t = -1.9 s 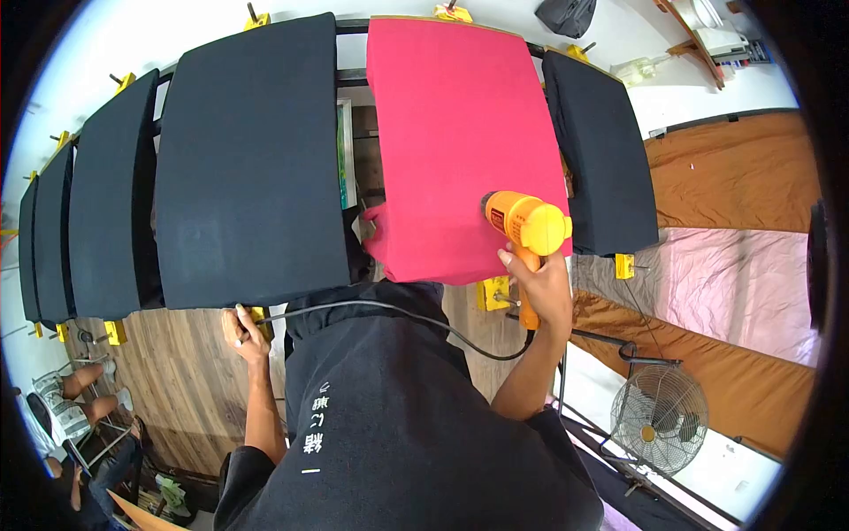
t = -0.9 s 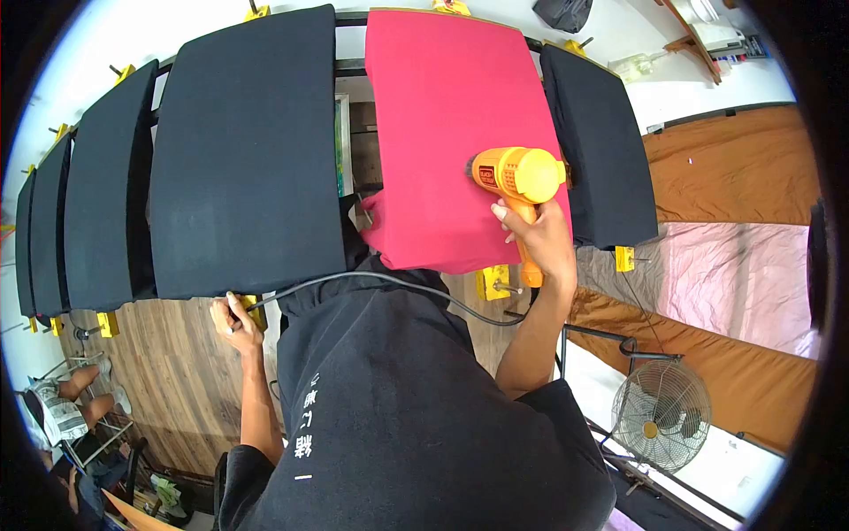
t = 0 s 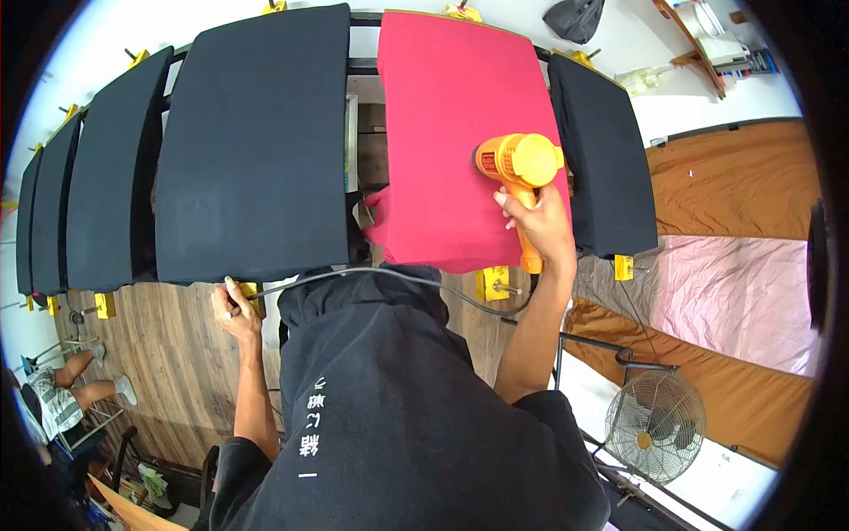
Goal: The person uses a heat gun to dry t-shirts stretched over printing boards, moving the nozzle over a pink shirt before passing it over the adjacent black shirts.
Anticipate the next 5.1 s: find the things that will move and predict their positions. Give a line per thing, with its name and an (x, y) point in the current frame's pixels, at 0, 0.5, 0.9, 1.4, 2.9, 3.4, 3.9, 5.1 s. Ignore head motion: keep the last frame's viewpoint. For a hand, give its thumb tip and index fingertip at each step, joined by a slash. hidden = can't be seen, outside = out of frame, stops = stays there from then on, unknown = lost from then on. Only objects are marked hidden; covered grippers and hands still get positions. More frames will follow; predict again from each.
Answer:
orange and yellow corded heat gun: (521, 170) (523, 173) (530, 179) (532, 206) (524, 259) (524, 254) (522, 241) (519, 182)
right hand: (497, 194)/(502, 182) (500, 197)/(504, 184) (508, 198)/(513, 188) (508, 231)/(516, 216) (498, 286)/(507, 268) (496, 282)/(508, 267) (497, 267)/(508, 249) (492, 204)/(507, 190)

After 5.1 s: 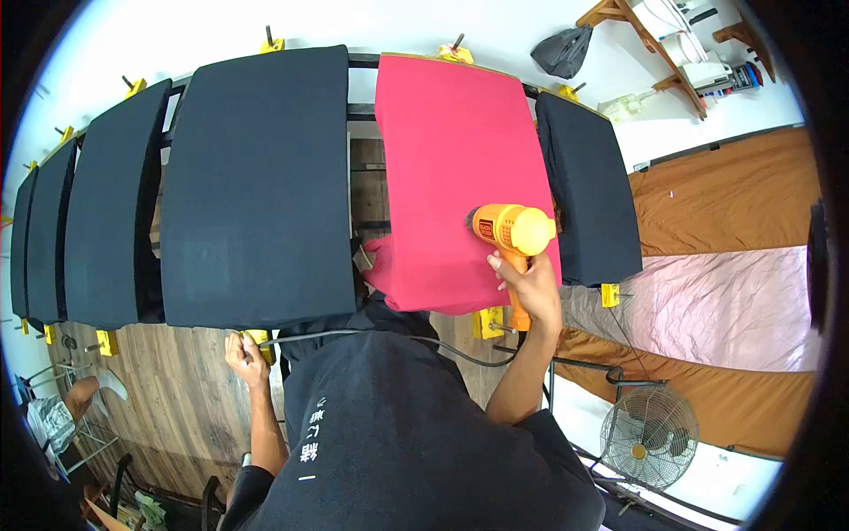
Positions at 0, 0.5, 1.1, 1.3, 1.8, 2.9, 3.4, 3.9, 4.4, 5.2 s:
orange and yellow corded heat gun: (515, 236) (510, 224) (507, 214) (506, 214) (506, 209) (511, 261) (515, 282) (516, 288) (511, 266) (508, 212)
right hand: (491, 259)/(503, 243) (487, 242)/(495, 232) (486, 235)/(495, 223) (487, 235)/(495, 224) (483, 231)/(493, 216) (489, 287)/(499, 269) (495, 307)/(505, 287) (496, 311)/(507, 291) (488, 290)/(500, 270) (483, 231)/(494, 217)

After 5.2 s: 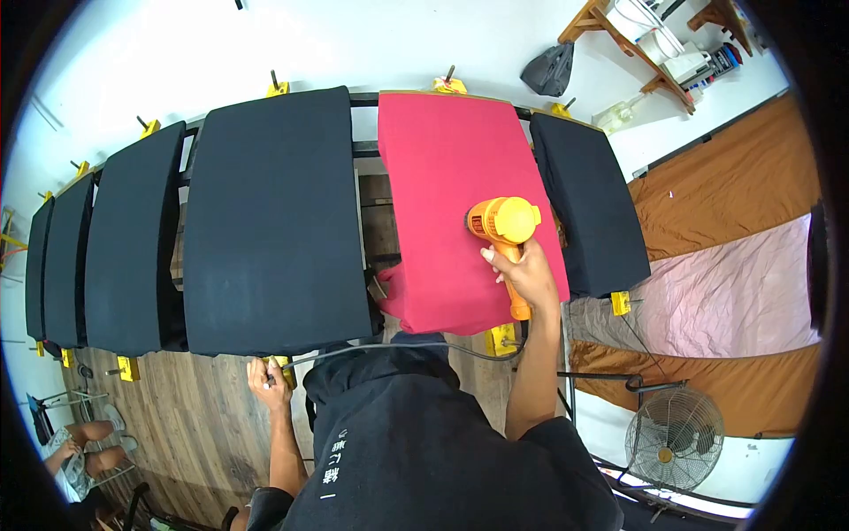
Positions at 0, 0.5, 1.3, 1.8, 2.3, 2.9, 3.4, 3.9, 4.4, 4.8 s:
orange and yellow corded heat gun: (505, 230) (505, 229) (510, 256) (513, 272) (519, 286) (520, 294) (510, 310) (508, 310) (504, 277) (496, 252)
right hand: (484, 249)/(494, 236) (483, 250)/(494, 235) (490, 279)/(500, 265) (496, 296)/(506, 277) (501, 308)/(513, 291) (501, 318)/(512, 301) (494, 337)/(504, 316) (490, 336)/(500, 318) (483, 303)/(497, 280) (479, 276)/(490, 256)

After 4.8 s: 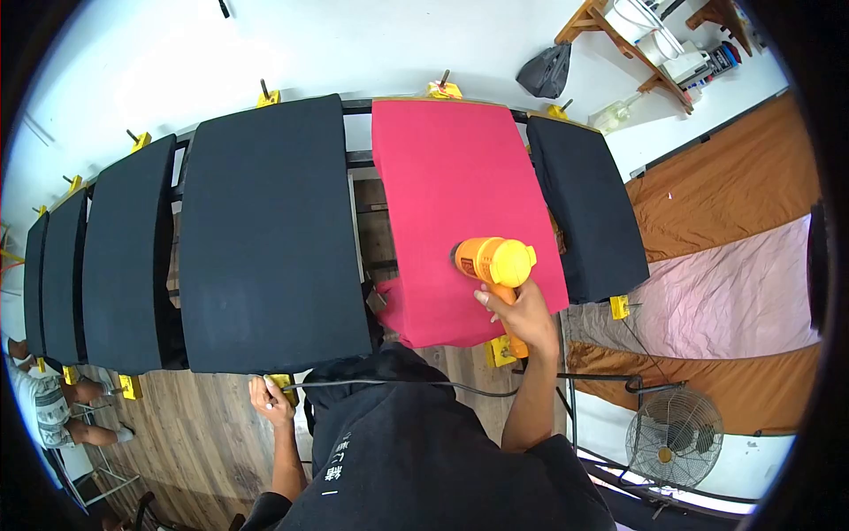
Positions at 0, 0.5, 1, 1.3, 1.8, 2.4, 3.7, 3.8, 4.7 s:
orange and yellow corded heat gun: (495, 269) (491, 244) (500, 261) (506, 285) (508, 309) (502, 334) (494, 281) (493, 276) (487, 248)
right hand: (478, 295)/(489, 273) (472, 271)/(483, 246) (484, 289)/(494, 264) (492, 314)/(502, 288) (491, 341)/(501, 315) (491, 363)/(504, 332) (475, 306)/(490, 280) (475, 301)/(489, 275) (467, 273)/(482, 244)

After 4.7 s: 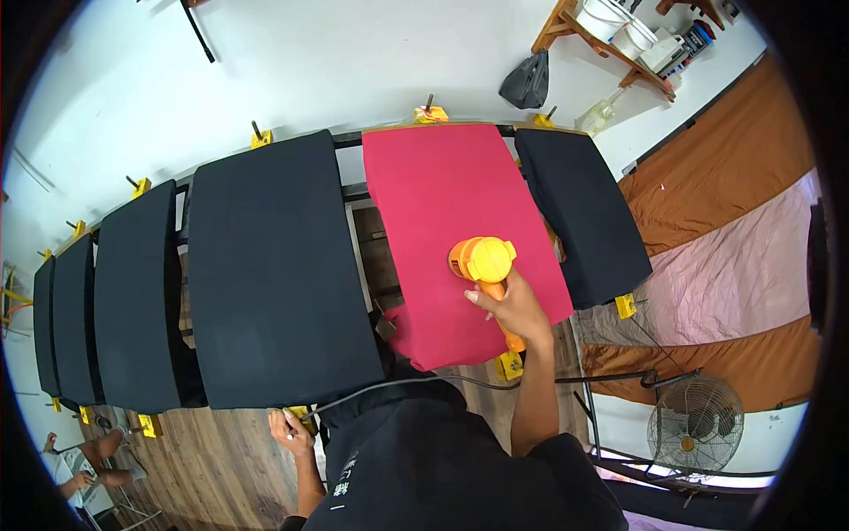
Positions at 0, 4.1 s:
orange and yellow corded heat gun: (484, 268) (508, 319)
right hand: (468, 294)/(480, 265) (489, 345)/(500, 329)

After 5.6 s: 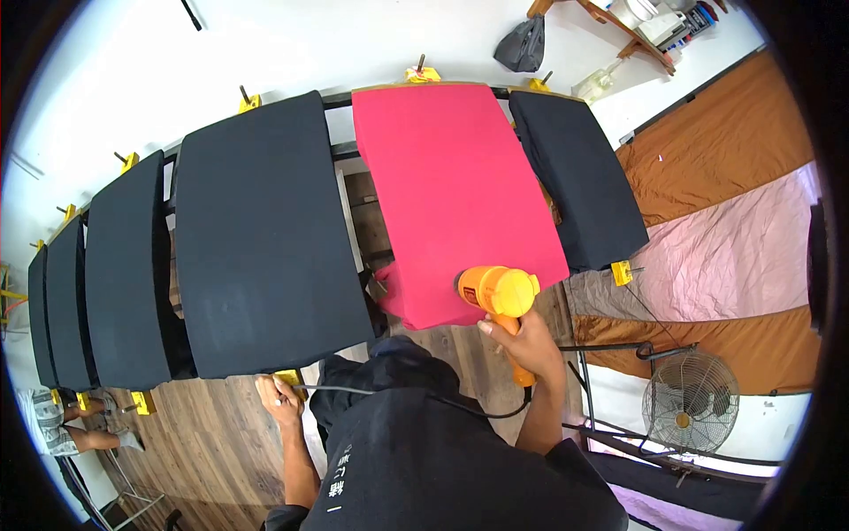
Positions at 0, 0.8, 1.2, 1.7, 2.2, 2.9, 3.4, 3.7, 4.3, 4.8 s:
orange and yellow corded heat gun: (499, 297) (493, 261) (486, 237) (474, 220) (473, 216) (475, 239) (484, 269) (487, 286) (491, 301) (491, 300)
right hand: (484, 324)/(494, 302) (476, 288)/(486, 266) (469, 266)/(478, 245) (459, 245)/(467, 225) (456, 244)/(464, 223) (460, 269)/(470, 244) (470, 296)/(480, 274) (472, 316)/(482, 293) (479, 329)/(485, 309) (478, 331)/(485, 311)

